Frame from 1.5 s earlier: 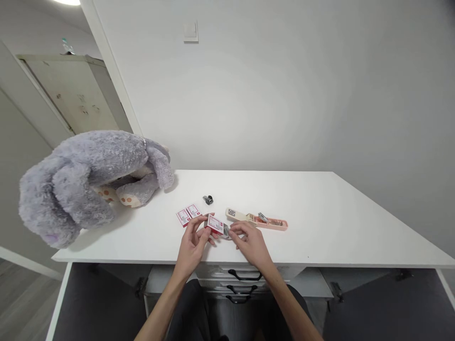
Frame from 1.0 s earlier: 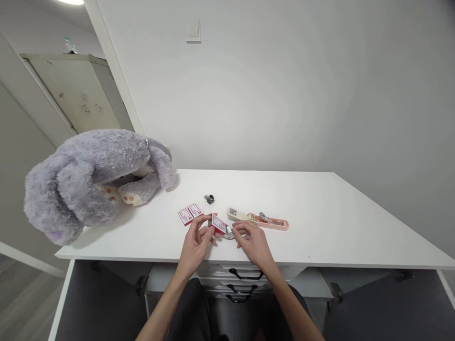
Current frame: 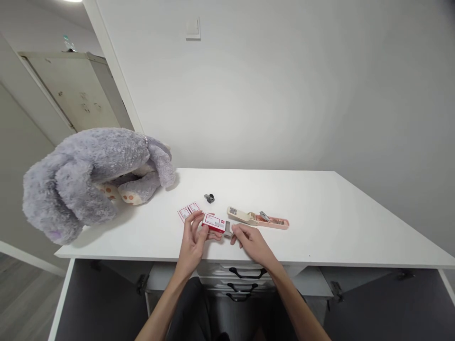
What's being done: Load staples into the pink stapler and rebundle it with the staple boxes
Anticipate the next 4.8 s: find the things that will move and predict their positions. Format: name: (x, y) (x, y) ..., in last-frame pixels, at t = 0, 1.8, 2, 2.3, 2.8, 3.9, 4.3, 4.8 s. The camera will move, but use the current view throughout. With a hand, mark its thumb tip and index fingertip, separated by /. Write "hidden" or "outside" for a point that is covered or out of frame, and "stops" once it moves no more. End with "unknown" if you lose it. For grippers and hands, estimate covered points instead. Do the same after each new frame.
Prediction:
pink stapler: (258, 219) (258, 219) (258, 219) (258, 219) (255, 220) (249, 220) stops
red and white staple box: (215, 224) (180, 219) stops
silver strip of staples: (231, 236) (227, 235) (227, 235) (229, 232) (269, 218) (260, 213) stops
left hand: (207, 225)/(203, 213) (175, 215)/(173, 211) (172, 215)/(169, 212) (209, 228)/(212, 220) (230, 231)/(238, 212) (234, 235)/(240, 221) stops
right hand: (233, 225)/(232, 240) (229, 235)/(229, 231) (228, 238)/(226, 235) (230, 232)/(229, 232) (273, 213)/(269, 219) (260, 212)/(264, 219) (257, 211)/(268, 221) (256, 211)/(266, 219)

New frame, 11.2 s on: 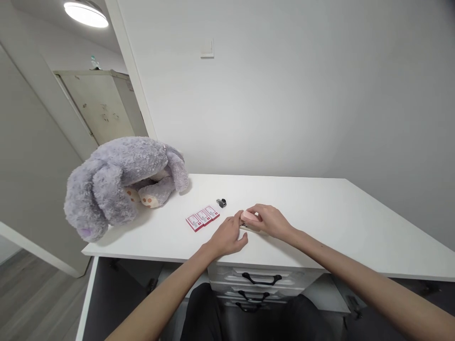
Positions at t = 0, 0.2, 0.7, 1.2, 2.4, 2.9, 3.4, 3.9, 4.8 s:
pink stapler: (252, 220) (251, 220) (259, 219) (260, 218) stops
red and white staple box: (195, 223) (195, 223) (195, 223) (195, 223) hidden hidden (234, 224) (233, 222) (256, 220)
red and white staple box: (203, 218) (203, 218) (203, 218) (203, 218) hidden (246, 231) (245, 227) (244, 221) hidden
red and white staple box: (212, 213) (212, 213) (212, 213) hidden (221, 218) (256, 229) (260, 229) stops
left hand: (246, 235)/(247, 213) (246, 235)/(245, 212) (237, 225)/(238, 209) (230, 220)/(230, 205) (218, 222)/(219, 211) (251, 239)/(254, 222) (242, 240)/(240, 211) (241, 231)/(235, 205) (264, 237)/(256, 199)
right hand: (245, 218)/(247, 219) (249, 224)/(249, 218) (266, 226)/(268, 223) (268, 225)/(269, 222) (262, 237)/(264, 220) (262, 235)/(262, 228) (277, 213)/(273, 225) stops

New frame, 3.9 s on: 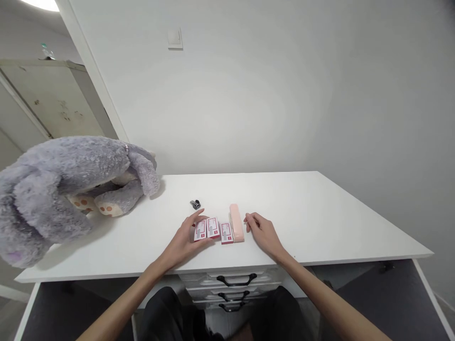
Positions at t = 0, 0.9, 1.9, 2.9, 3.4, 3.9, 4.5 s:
red and white staple box: (200, 229) (223, 226) (227, 229) stops
red and white staple box: (213, 227) hidden (226, 242) stops
small black and silver clip: (196, 204) (196, 204) (196, 204) (210, 209) (225, 216) stops
left hand: (211, 238)/(205, 210) (234, 242)/(226, 202) (223, 220)/(222, 213) (204, 217)/(212, 206) (210, 221)/(225, 211) (208, 223)/(224, 213) (192, 222)/(198, 209)
right hand: (248, 214)/(245, 226) (246, 216)/(246, 228) (244, 218)/(243, 228) (244, 217)/(243, 229) (243, 218)/(243, 230) (242, 220)/(243, 232) (230, 248)/(241, 217)

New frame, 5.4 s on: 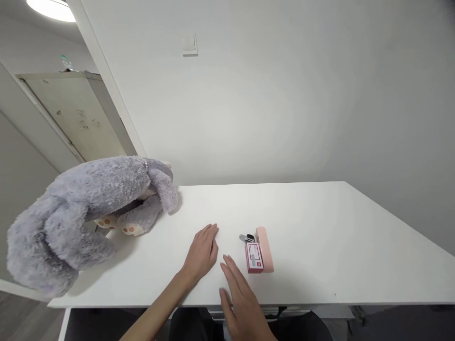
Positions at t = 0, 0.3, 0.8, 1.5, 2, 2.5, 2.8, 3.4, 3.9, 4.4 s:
pink stapler: (264, 249) (264, 249) (266, 248) (282, 246) (305, 236) (335, 231) (343, 230) stops
red and white staple box: (254, 256) (254, 256) (257, 255) (274, 251) (299, 242) (328, 236) (336, 236) stops
red and white staple box: (255, 270) (255, 270) (258, 270) (271, 259) (295, 248) (322, 241) (329, 240) stops
red and white staple box: (255, 273) (255, 273) (258, 271) (269, 262) (292, 250) (319, 243) (326, 242) stops
small black and silver clip: (248, 238) (248, 238) (249, 238) (262, 234) (282, 228) (308, 223) (316, 223) stops
left hand: (213, 241)/(220, 230) (209, 242)/(217, 229) (209, 243)/(218, 231) (209, 241)/(218, 231) (210, 241)/(218, 231) (212, 239)/(219, 231) (213, 239)/(218, 231) (214, 239)/(219, 230) (221, 264)/(222, 243) (221, 265)/(221, 246)
right hand: (225, 289)/(219, 263) (220, 257)/(220, 238) (226, 250)/(227, 233) (241, 245)/(242, 231) (262, 239)/(262, 225) (287, 231)/(287, 219) (293, 230)/(294, 218) (287, 232)/(290, 221) (269, 256)/(272, 236) (270, 256)/(273, 237)

